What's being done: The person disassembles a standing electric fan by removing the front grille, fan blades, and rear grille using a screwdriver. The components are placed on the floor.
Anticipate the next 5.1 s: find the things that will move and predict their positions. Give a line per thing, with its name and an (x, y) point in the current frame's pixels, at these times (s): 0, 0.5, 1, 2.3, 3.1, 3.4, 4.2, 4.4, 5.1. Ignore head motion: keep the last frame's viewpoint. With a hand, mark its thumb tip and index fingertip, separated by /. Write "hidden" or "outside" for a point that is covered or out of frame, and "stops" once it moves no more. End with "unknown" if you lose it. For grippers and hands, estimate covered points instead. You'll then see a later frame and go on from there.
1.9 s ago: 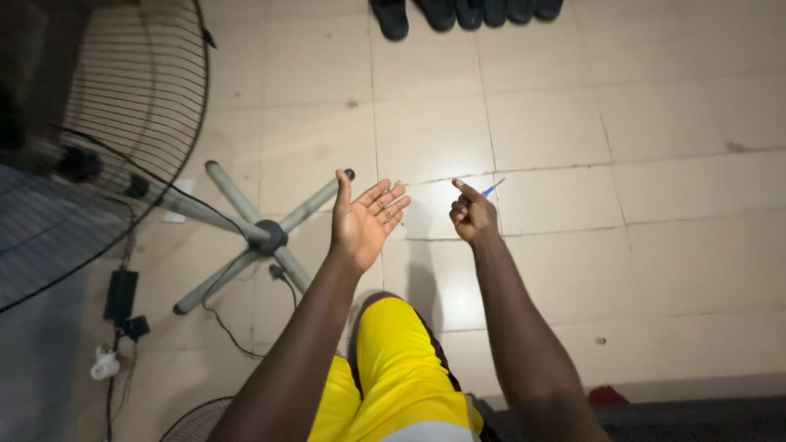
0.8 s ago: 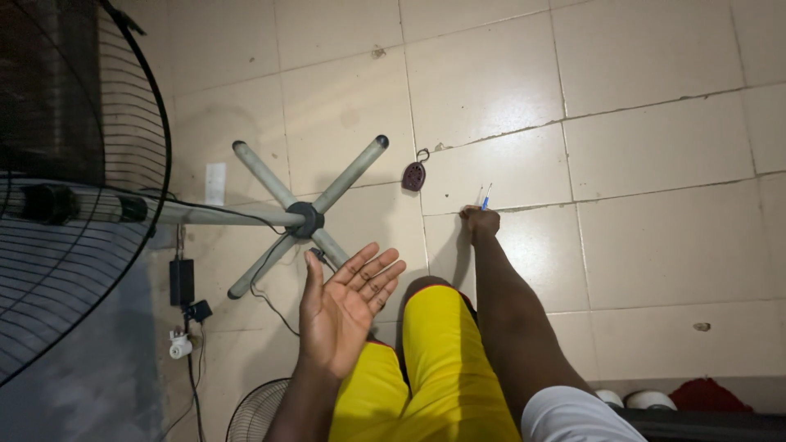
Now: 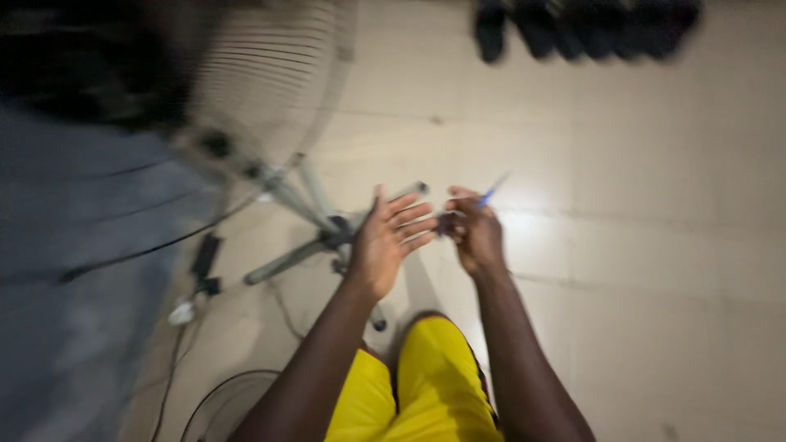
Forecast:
blue and clear screwdriver: (486, 196) (144, 184) hidden (95, 184) (81, 193) (121, 161) (120, 171) (117, 169) (40, 241)
left hand: (375, 190)/(417, 194) outside/(127, 176) outside/(121, 146) (9, 165)/(89, 195) (22, 156)/(94, 190) (39, 149)/(105, 186) (46, 145)/(94, 180) (65, 140)/(119, 166) (97, 127)/(138, 126)
right hand: (460, 195)/(454, 187) (129, 214)/(126, 210) (93, 212)/(92, 224) (105, 190)/(98, 189) (108, 184)/(85, 223) (138, 192)/(173, 199) (122, 186)/(144, 161) (130, 164)/(141, 164) (41, 251)/(68, 228)

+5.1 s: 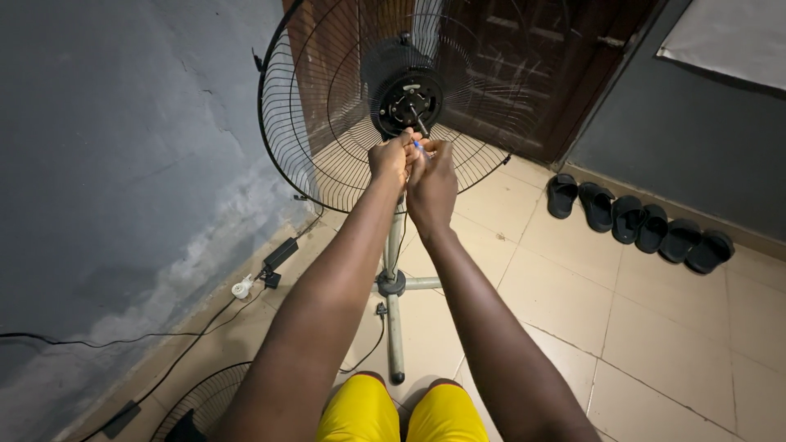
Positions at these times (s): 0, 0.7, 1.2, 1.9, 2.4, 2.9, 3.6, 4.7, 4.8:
left hand: (410, 124)/(419, 132) (404, 127)/(415, 134) (405, 127)/(415, 134) (407, 127)/(414, 135) (408, 125)/(411, 137) (402, 126)/(413, 134) (399, 128)/(404, 138) (402, 128)/(412, 137) (404, 135)/(411, 145)
right hand: (419, 149)/(430, 147) (422, 150)/(425, 148) (427, 149)/(428, 149) (423, 154)/(434, 146) (423, 150)/(431, 149) (421, 149)/(428, 143) (424, 149)/(431, 144) (434, 169)/(433, 163) (447, 164)/(443, 162)

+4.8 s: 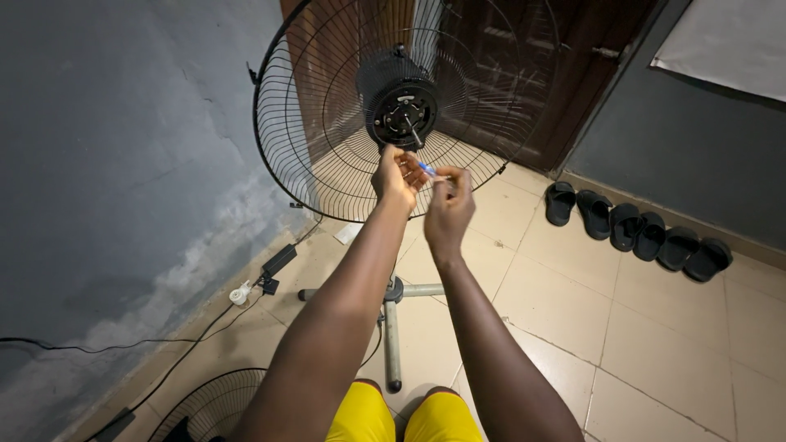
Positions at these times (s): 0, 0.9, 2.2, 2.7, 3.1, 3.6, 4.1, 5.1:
blue and clear screwdriver: (425, 168) (526, 190) (581, 294) (560, 339) (528, 366) (514, 365) (519, 351) (439, 137)
left hand: (399, 149)/(406, 158) (482, 170)/(499, 189) (494, 244)/(525, 267) (507, 282)/(526, 310) (500, 274)/(514, 300) (493, 270)/(506, 295) (492, 271)/(504, 295) (386, 133)/(410, 138)
right hand: (442, 175)/(438, 174) (495, 190)/(498, 177) (571, 284)/(567, 275) (552, 328)/(548, 325) (516, 358)/(514, 356) (504, 354)/(502, 355) (514, 345)/(511, 346) (445, 151)/(450, 146)

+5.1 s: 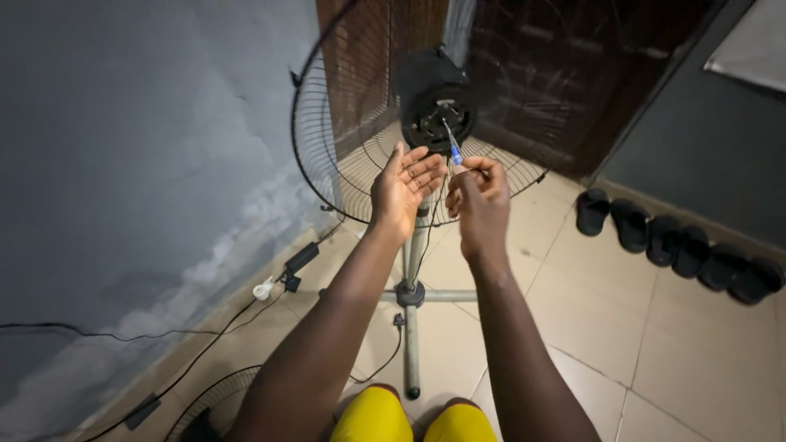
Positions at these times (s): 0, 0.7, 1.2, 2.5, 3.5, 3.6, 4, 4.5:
blue and clear screwdriver: (456, 155) (427, 150) (428, 151) (425, 150) stops
left hand: (396, 146)/(424, 151) (397, 134)/(416, 142) (399, 133)/(418, 142) (404, 132)/(420, 151) (408, 134)/(416, 154) (405, 132)/(414, 150) (405, 139)/(410, 155) (388, 142)/(380, 148)
right hand: (462, 171)/(468, 165) (437, 161)/(436, 155) (436, 161)/(435, 154) (431, 154)/(433, 164) (425, 153)/(424, 169) (424, 162)/(405, 167) (431, 147)/(420, 156) (425, 155)/(411, 155)

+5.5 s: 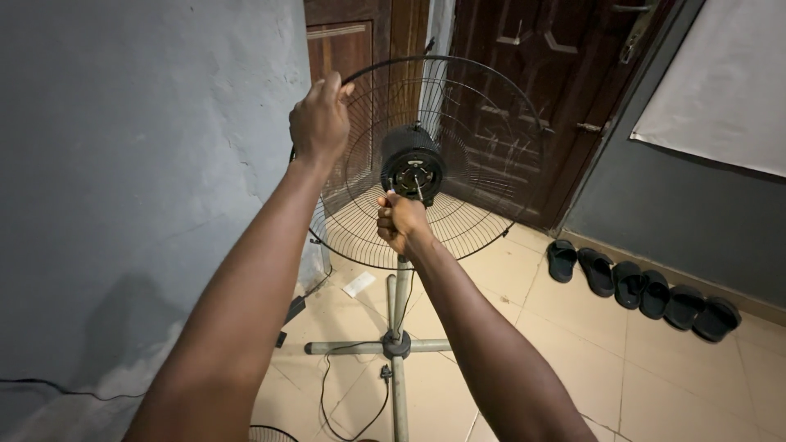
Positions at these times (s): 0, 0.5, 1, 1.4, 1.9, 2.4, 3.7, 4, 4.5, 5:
blue and clear screwdriver: (391, 193) (390, 193) (392, 197) (389, 198) (387, 197) (387, 196) (392, 190) (396, 188) (402, 187) (407, 194)
left hand: (338, 91)/(339, 86) (338, 89)/(338, 93) (337, 89)/(334, 86) (334, 98)/(333, 91) (334, 87)/(330, 91) (328, 90)/(325, 86) (325, 202)/(329, 197) (323, 198)/(332, 196) (328, 202)/(331, 200) (329, 209)/(336, 207)
right hand: (391, 195)/(383, 203) (384, 201)/(382, 213) (396, 194)/(379, 194) (393, 195)/(386, 201) (390, 197)/(387, 205) (390, 195)/(382, 202) (399, 190)/(384, 190) (401, 190)/(390, 196) (400, 193)/(393, 208) (412, 202)/(418, 205)

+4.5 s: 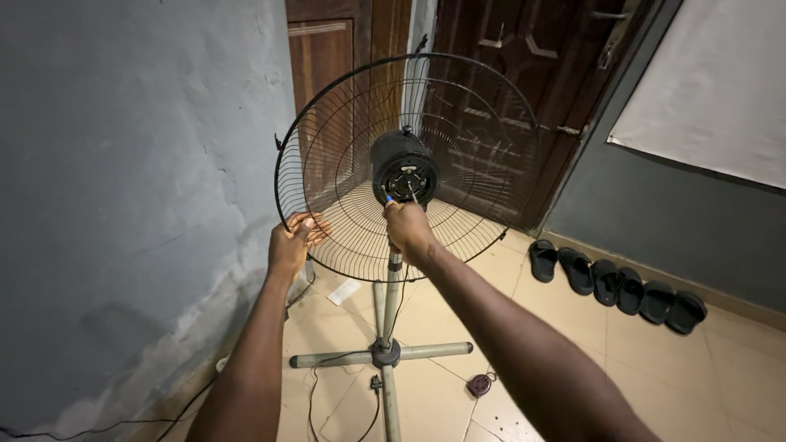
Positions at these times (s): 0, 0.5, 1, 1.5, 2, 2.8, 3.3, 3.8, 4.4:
blue and clear screwdriver: (389, 199) (394, 206) (391, 200) (385, 201) (385, 200) (382, 202) (373, 202) stops
black wire rear fan grille: (407, 173) (412, 180) (407, 181) (395, 191) (396, 190) (402, 176) (395, 172) stops
left hand: (312, 216)/(316, 214) (314, 223)/(321, 220) (305, 220)/(282, 213) (359, 207)/(345, 197) (279, 200)/(293, 208) (326, 262)/(333, 260) (326, 266)/(341, 256) stops
right hand: (387, 205)/(380, 220) (400, 214)/(406, 217) (393, 211)/(397, 209) (387, 213)/(391, 211) (388, 207)/(391, 207) (385, 203)/(395, 214) (378, 213)/(381, 212) (371, 210)/(373, 211) (372, 211)/(377, 207)

